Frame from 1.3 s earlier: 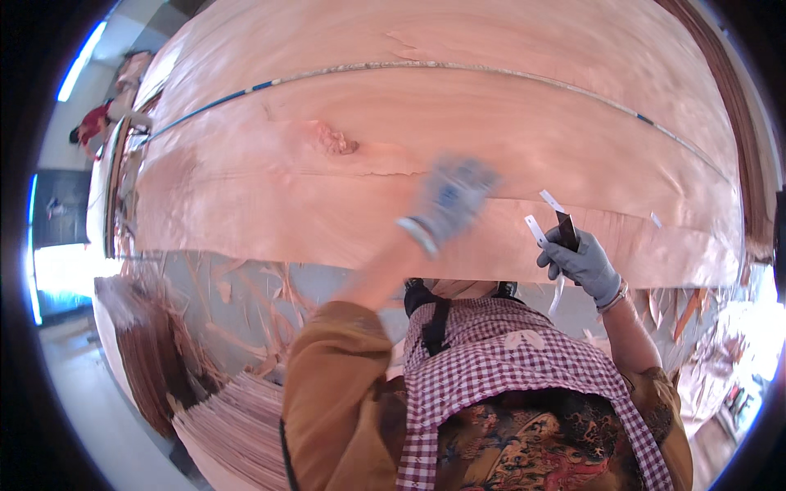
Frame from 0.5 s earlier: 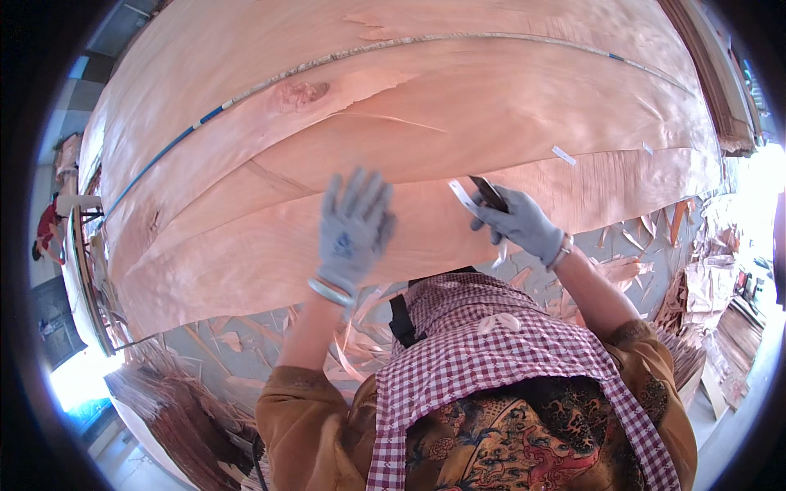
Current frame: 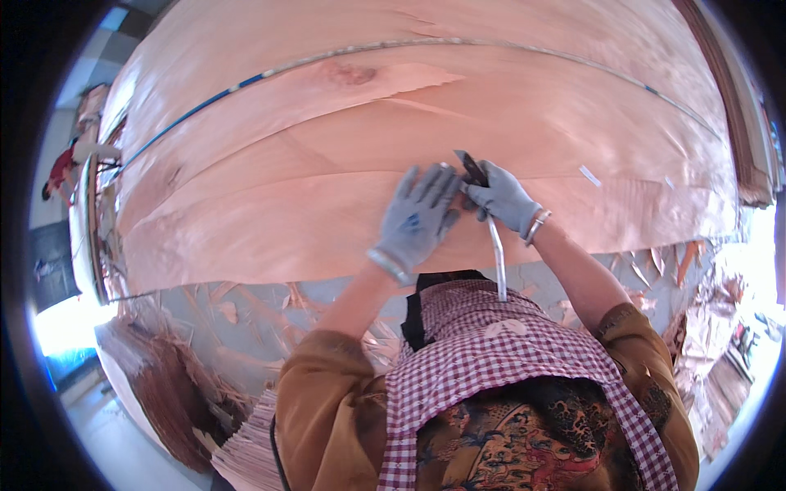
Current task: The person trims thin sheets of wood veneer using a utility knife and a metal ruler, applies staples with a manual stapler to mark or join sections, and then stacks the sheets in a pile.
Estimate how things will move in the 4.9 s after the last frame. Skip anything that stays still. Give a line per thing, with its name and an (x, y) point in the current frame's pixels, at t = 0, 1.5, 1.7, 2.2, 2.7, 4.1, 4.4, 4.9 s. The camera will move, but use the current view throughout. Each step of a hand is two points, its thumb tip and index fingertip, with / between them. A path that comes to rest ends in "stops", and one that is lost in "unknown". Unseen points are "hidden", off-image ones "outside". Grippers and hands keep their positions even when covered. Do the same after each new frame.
black utility knife: (473, 171) (325, 165) (328, 170) (258, 199) (205, 186) (166, 206) (166, 219) (154, 240)
white tape strip: (494, 233) (330, 205) (330, 208) (274, 220) (203, 203) (165, 228) (165, 232) (151, 247)
left hand: (449, 215)/(450, 180) (303, 205)/(302, 178) (307, 208)/(310, 180) (299, 212)/(302, 184) (196, 234)/(189, 212) (163, 232)/(161, 215) (164, 231)/(164, 216) (129, 224)/(123, 219)
right hand: (466, 188)/(469, 185) (319, 183)/(328, 181) (324, 189)/(330, 188) (250, 217)/(258, 212) (204, 202)/(208, 198) (165, 219)/(170, 215) (167, 233)/(169, 231) (152, 247)/(157, 245)

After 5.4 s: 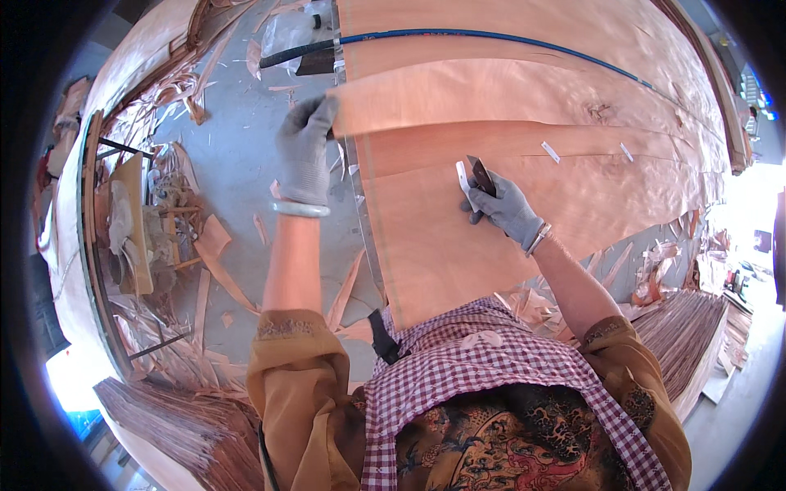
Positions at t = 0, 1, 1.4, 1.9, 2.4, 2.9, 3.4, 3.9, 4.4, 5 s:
black utility knife: (483, 178) (448, 157) (456, 179) (427, 182) (465, 203) (424, 255) (400, 260) (473, 241) (516, 238) (575, 220)
white tape strip: (464, 184) (392, 181) stops
large wood veneer sheet: (534, 98) (544, 82) stops
long narrow veneer offcut: hidden hidden hidden hidden hidden hidden (457, 276) (494, 258) (498, 246) (554, 234)
left hand: (337, 113)/(337, 108) (378, 199)/(382, 178) (344, 96)/(343, 97) (346, 165)/(356, 159) (354, 197)/(356, 197) (395, 285)/(391, 277) (381, 266)/(381, 265) (414, 297)/(415, 277) (437, 277)/(432, 276) (529, 240)/(521, 238)
right hand: (470, 189)/(466, 186) (437, 172)/(440, 172) (447, 195)/(444, 192) (429, 203)/(422, 196) (467, 226)/(458, 217) (443, 265)/(447, 256) (432, 260)/(431, 251) (494, 248)/(497, 234) (539, 241)/(535, 230) (587, 227)/(587, 214)

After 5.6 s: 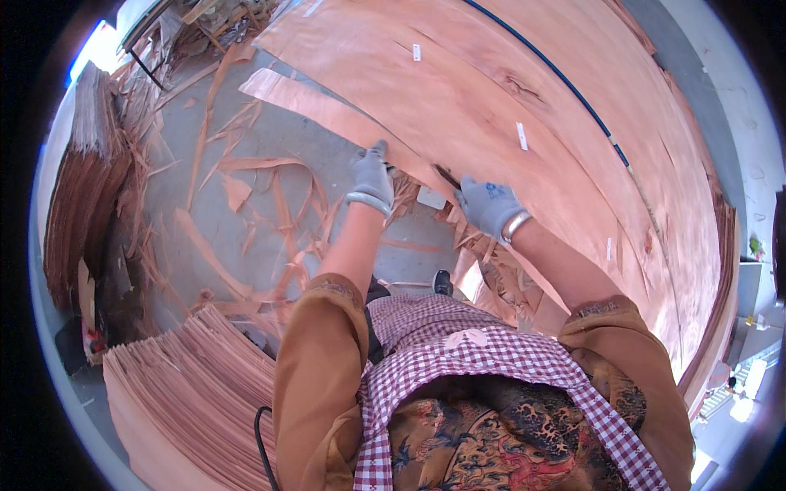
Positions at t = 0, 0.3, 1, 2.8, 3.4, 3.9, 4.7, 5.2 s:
black utility knife: (448, 178) (486, 210) (534, 255) (584, 319) (608, 347) (613, 360) (628, 381) (636, 403)
long narrow veneer offcut: (418, 168) (428, 177) (490, 218) (514, 273) (513, 247) (540, 291) (567, 311) (541, 307)
left hand: (378, 141)/(379, 145) (452, 185)/(454, 194) (514, 241)/(511, 245) (561, 339)/(561, 334) (580, 317)/(577, 317) (606, 353)/(601, 354) (621, 370)/(617, 371) (608, 368)/(605, 371)
right hand: (461, 198)/(471, 194) (499, 229)/(505, 225) (543, 273)/(548, 269) (590, 329)/(591, 321) (612, 358)/(613, 353) (618, 369)/(617, 364) (630, 389)/(630, 385) (636, 409)/(638, 406)

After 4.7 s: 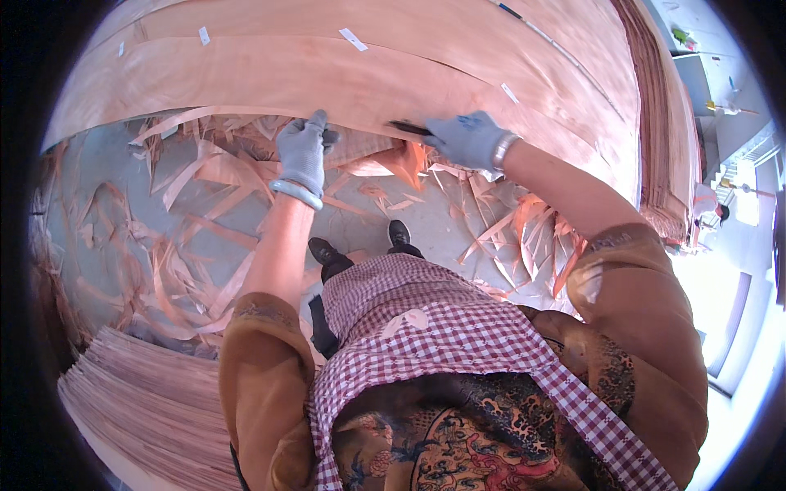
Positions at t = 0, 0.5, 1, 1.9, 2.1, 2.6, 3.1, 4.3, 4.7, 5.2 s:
black utility knife: (413, 129) (550, 190) (478, 184) (133, 230) (91, 212) (57, 188) hidden hidden hidden hidden
long narrow veneer offcut: (322, 119) (308, 140) (155, 186) (155, 186) (155, 186) hidden hidden hidden hidden hidden
left hand: (324, 110)/(324, 120) (290, 125)/(292, 134) (264, 347)/(263, 336) (119, 299)/(122, 295) (118, 312)/(124, 315) (92, 290)/(97, 289) unknown
right hand: (433, 144)/(440, 138) (559, 202)/(562, 197) (481, 205)/(477, 203) (132, 242)/(137, 236) (92, 221)/(100, 216) (56, 201)/(60, 201) unknown

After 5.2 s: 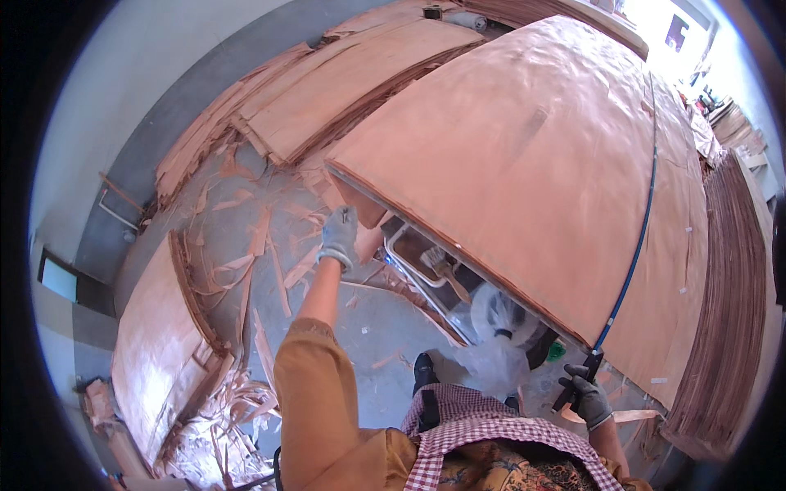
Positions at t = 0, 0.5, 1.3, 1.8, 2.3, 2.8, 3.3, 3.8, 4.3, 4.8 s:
black utility knife: (566, 393) (610, 372) (596, 452) (546, 468) (550, 447) (561, 452) (544, 452) (546, 458) (548, 463) (550, 468)
long blue and silver pole: (656, 147) (652, 124) (701, 193) (654, 130) (653, 127) (697, 144) (645, 100) (426, 167) (421, 140) (565, 413)
large wood veneer sheet: (559, 160) (559, 160) (643, 195) (624, 201) (627, 191) (658, 189) (632, 222) (639, 207) (658, 196) (664, 217)
left hand: (353, 213)/(349, 212) (339, 158)/(327, 159) (536, 217)/(536, 209) (495, 237)/(497, 222) (474, 146)/(473, 147) (440, 104)/(455, 92) (453, 268)/(452, 265) (488, 190)/(472, 168) (529, 193)/(528, 184) (487, 264)/(495, 254)
right hand: (579, 380)/(575, 370) (595, 373)/(597, 365) (584, 450)/(583, 452) (532, 467)/(530, 469) (538, 443)/(535, 445) (552, 446)/(549, 448) (537, 443)/(530, 450) (492, 451)/(494, 442) (490, 445)/(491, 442) (539, 467)/(533, 468)

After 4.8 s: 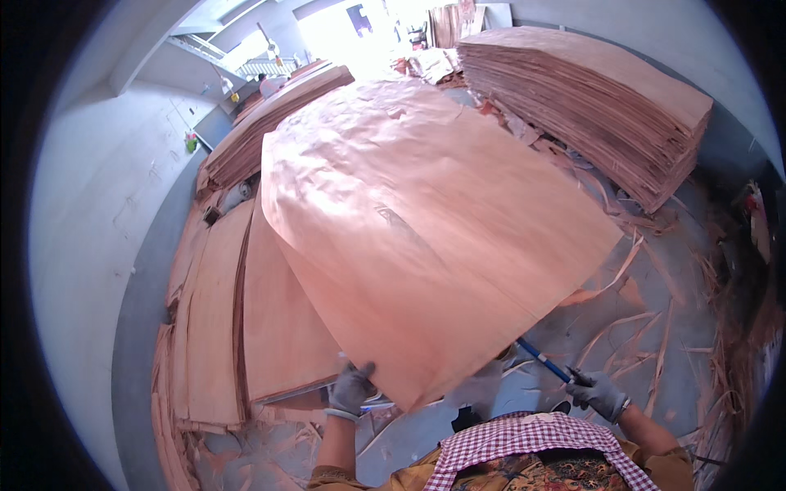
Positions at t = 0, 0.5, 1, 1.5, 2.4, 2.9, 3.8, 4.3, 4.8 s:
black utility knife: (580, 378) (631, 304) (686, 220) (722, 162) (721, 111) (711, 113) (710, 100) (714, 102) (713, 109)
long blue and silver pole: (534, 351) (621, 310) (677, 220) (716, 161) hidden hidden (663, 51) stops
large wood veneer sheet: (418, 203) (519, 175) (598, 132) (654, 88) (655, 80) (655, 84) (683, 72) (681, 80) (676, 81)
left hand: (373, 361)/(374, 349) (514, 338)/(511, 327) (619, 214)/(614, 210) (670, 149)/(666, 147) (639, 164)/(642, 164) (649, 159)/(645, 158) (683, 92)/(678, 86) (704, 119)/(699, 116) (696, 123)/(690, 121)
right hand: (570, 389)/(572, 392) (631, 318)/(622, 324) (686, 230)/(679, 235) (721, 164)/(717, 171) (722, 115)/(721, 119) (713, 115)/(711, 118) (711, 102)/(711, 104) (714, 104)/(711, 102) (712, 110)/(710, 109)

